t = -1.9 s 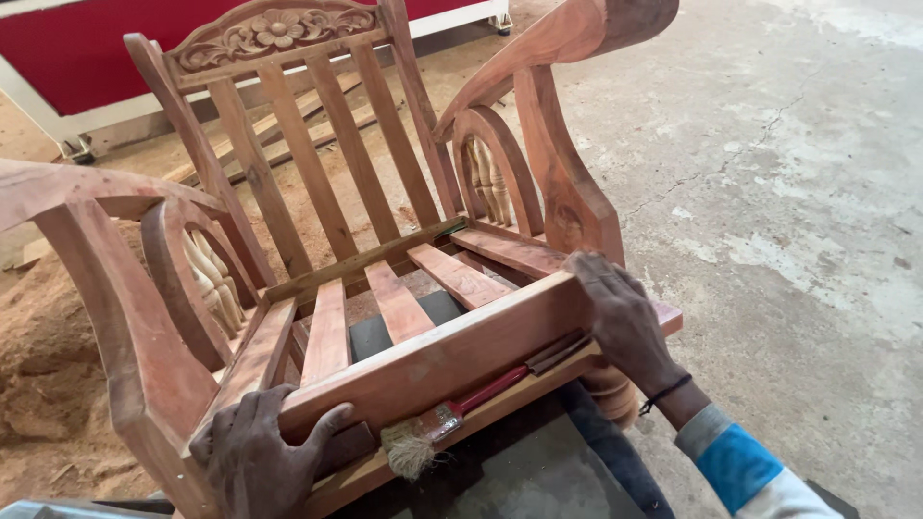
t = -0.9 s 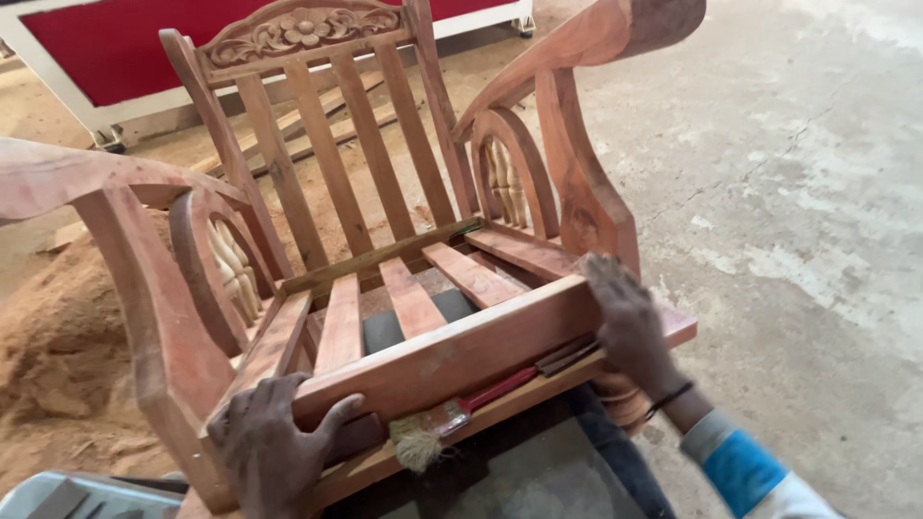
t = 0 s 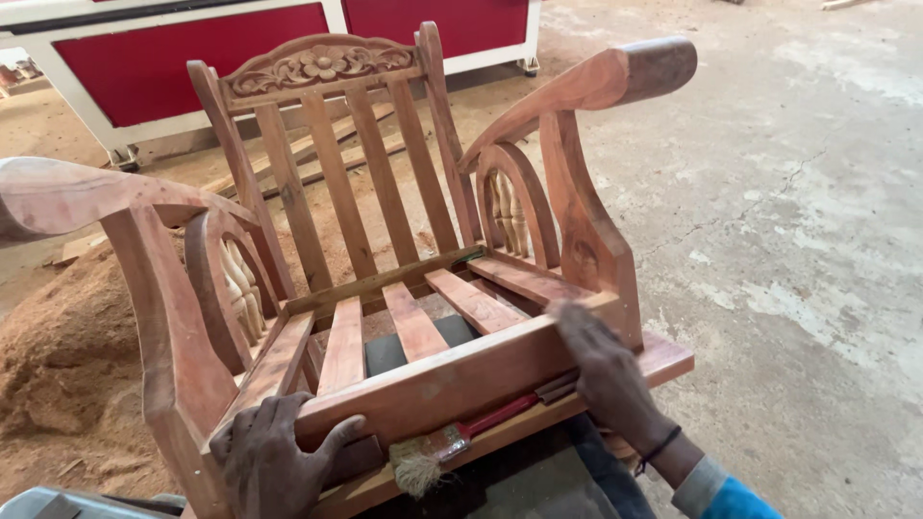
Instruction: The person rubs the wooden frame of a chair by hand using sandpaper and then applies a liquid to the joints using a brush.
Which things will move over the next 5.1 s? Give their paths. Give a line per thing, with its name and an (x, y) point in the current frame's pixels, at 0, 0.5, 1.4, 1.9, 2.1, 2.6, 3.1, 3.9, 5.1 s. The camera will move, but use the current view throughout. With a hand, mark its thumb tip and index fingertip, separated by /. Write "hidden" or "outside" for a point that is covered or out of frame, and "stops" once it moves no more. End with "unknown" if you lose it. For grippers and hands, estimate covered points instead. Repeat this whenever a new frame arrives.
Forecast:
folded piece of brown sandpaper: (557, 308) (572, 297) (552, 303) (544, 312) (587, 287) (581, 301) hidden hidden (310, 394)
left hand: (360, 418)/(304, 394) (361, 418)/(303, 393) (363, 419)/(304, 397) (366, 417)/(309, 395) (366, 417)/(308, 397) (367, 418)/(307, 396) (368, 419)/(312, 399) (369, 419)/(314, 401) (342, 411)/(309, 381)
right hand: (607, 336)/(570, 294) (608, 343)/(581, 290) (598, 341)/(563, 296) (590, 340)/(561, 297) (606, 328)/(573, 283) (597, 344)/(568, 298) (477, 399)/(437, 363) (563, 361)/(534, 309) (360, 457)/(316, 409)

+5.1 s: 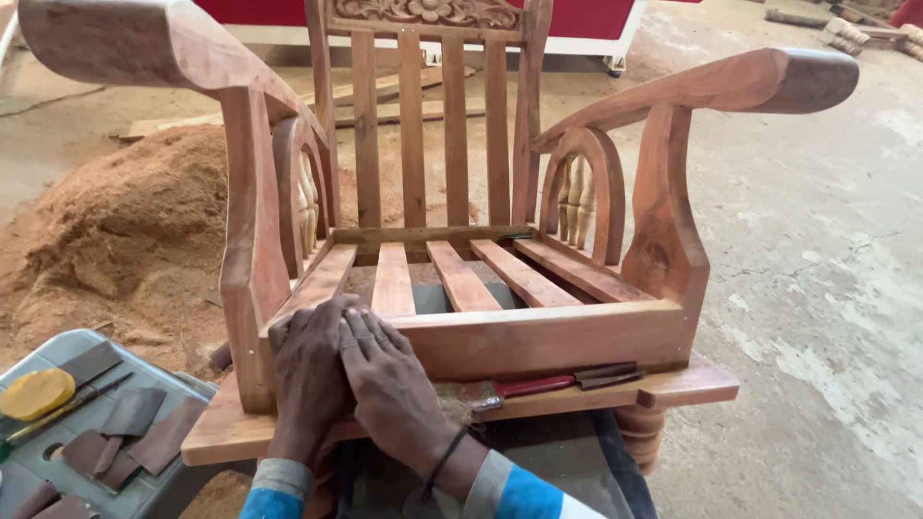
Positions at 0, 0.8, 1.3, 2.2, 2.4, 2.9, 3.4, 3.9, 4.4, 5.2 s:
folded piece of brown sandpaper: (355, 308) (358, 313) hidden hidden hidden hidden hidden (357, 324) (620, 300) (266, 331)
left hand: (381, 334)/(357, 297) (378, 338)/(358, 298) (401, 348)/(358, 312) (392, 346)/(359, 308) (397, 347)/(358, 301) (398, 351)/(356, 311) (400, 349)/(356, 307) (382, 341)/(355, 293) (401, 345)/(366, 310) (263, 383)/(260, 341)
right hand: (386, 382)/(358, 324) (386, 381)/(358, 325) (559, 349)/(549, 298) (414, 369)/(389, 322) (432, 360)/(407, 319) (525, 343)/(506, 304) (632, 342)/(610, 298) (386, 378)/(364, 329) (669, 343)/(639, 287) (509, 329)/(499, 304)

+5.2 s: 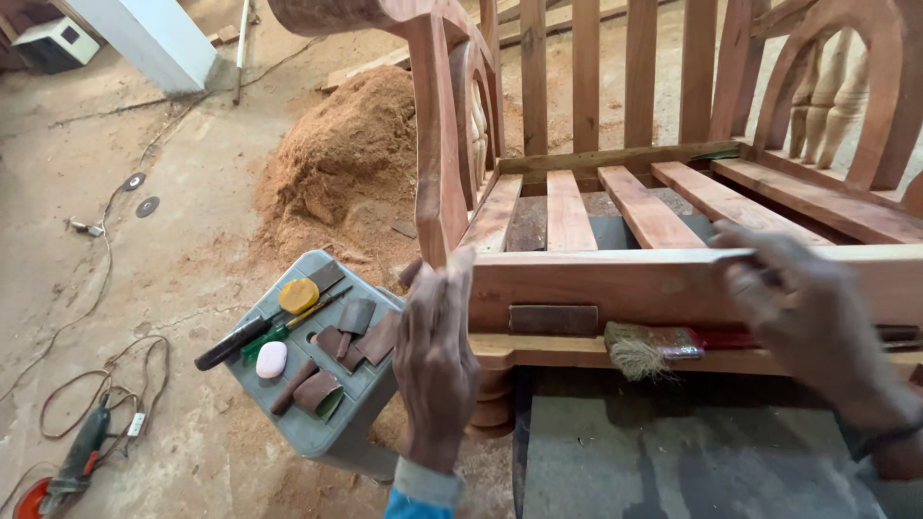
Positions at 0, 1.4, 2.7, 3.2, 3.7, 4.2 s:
folded piece of brown sandpaper: (461, 261) (463, 260) (469, 255) (495, 257) (623, 249) (658, 258)
left hand: (461, 309)/(457, 270) (475, 302)/(473, 247) (485, 296)/(480, 251) (513, 302)/(510, 255) (633, 297)/(624, 251) (656, 296)/(652, 249)
right hand: (734, 267)/(719, 236) (770, 231)/(759, 225) (787, 226)/(779, 218) (891, 206)/(874, 224) (887, 209)/(872, 229) (865, 224)/(851, 232)

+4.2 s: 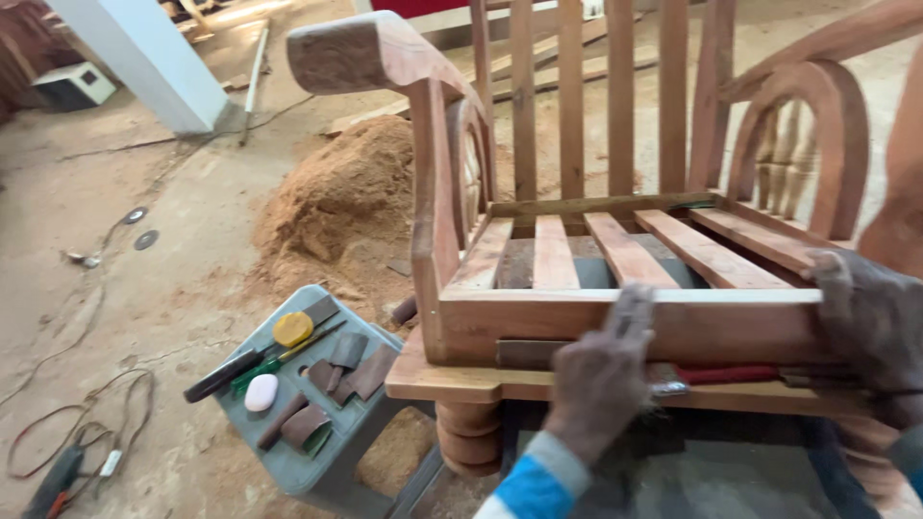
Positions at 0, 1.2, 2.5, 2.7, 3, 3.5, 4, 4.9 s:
folded piece of brown sandpaper: (636, 293) (459, 290) (522, 302) (454, 291) (483, 298) (457, 296) (497, 298) (549, 296)
left hand: (634, 329)/(630, 284) (465, 334)/(455, 289) (527, 340)/(523, 293) (467, 339)/(450, 296) (486, 344)/(487, 302) (472, 332)/(461, 290) (494, 352)/(497, 304) (558, 344)/(543, 299)
right hand: (826, 266)/(815, 273) (845, 253)/(820, 273) (841, 266)/(817, 281) (824, 284)/(812, 283) (843, 257)/(816, 278) (845, 257)/(819, 282) (840, 267)/(816, 288) (839, 265)/(810, 281)

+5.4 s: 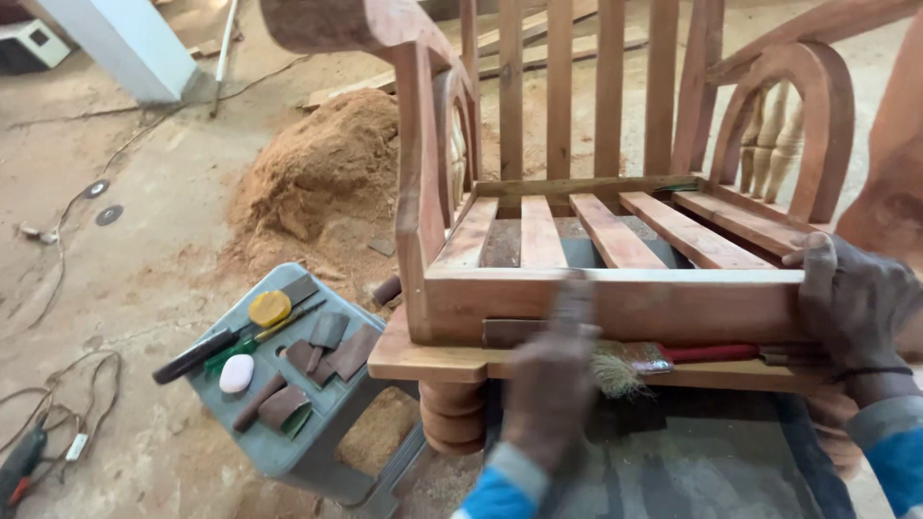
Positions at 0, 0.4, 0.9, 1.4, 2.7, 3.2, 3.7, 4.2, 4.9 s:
folded piece of brown sandpaper: (577, 278) (456, 279) (440, 293) (517, 279) (606, 276) (727, 286) (519, 271) (483, 275) (619, 335)
left hand: (580, 337)/(576, 289) (472, 324)/(457, 280) (456, 325)/(443, 285) (526, 319)/(516, 273) (617, 321)/(607, 297) (742, 326)/(730, 283) (543, 304)/(533, 280) (500, 298)/(489, 268) (602, 341)/(604, 337)
right hand: (824, 252)/(801, 273) (827, 254)/(802, 270) (827, 252)/(799, 269) (831, 256)/(803, 272) (835, 247)/(808, 266) (839, 246)/(814, 273) (831, 248)/(806, 266) (824, 261)/(794, 273) (627, 344)/(629, 324)

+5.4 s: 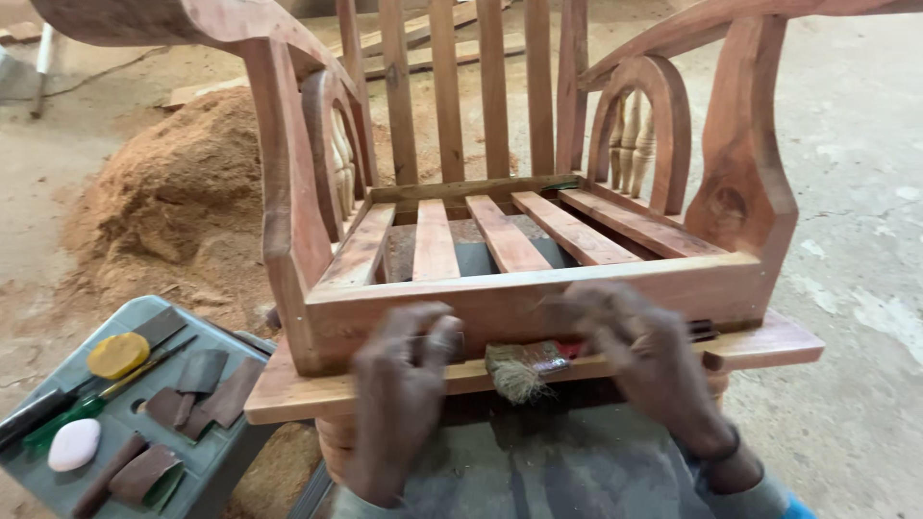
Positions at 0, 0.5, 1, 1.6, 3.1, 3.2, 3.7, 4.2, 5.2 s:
folded piece of brown sandpaper: (562, 306) (481, 282) hidden hidden (338, 297) (386, 295) (327, 291) (322, 305) (421, 341)
left hand: (449, 329)/(446, 319) (396, 339)/(342, 281) (368, 340)/(291, 288) (362, 339)/(274, 294) (360, 341)/(263, 301) (361, 343)/(265, 301) (363, 338)/(264, 302) (368, 352)/(273, 298) (402, 363)/(391, 355)
right hand: (595, 326)/(581, 296) (500, 336)/(478, 284) (652, 301)/(647, 250) (613, 290)/(596, 263) (384, 312)/(356, 292) (409, 314)/(370, 283) (347, 327)/(328, 298) (333, 323)/(334, 312) (573, 357)/(566, 320)

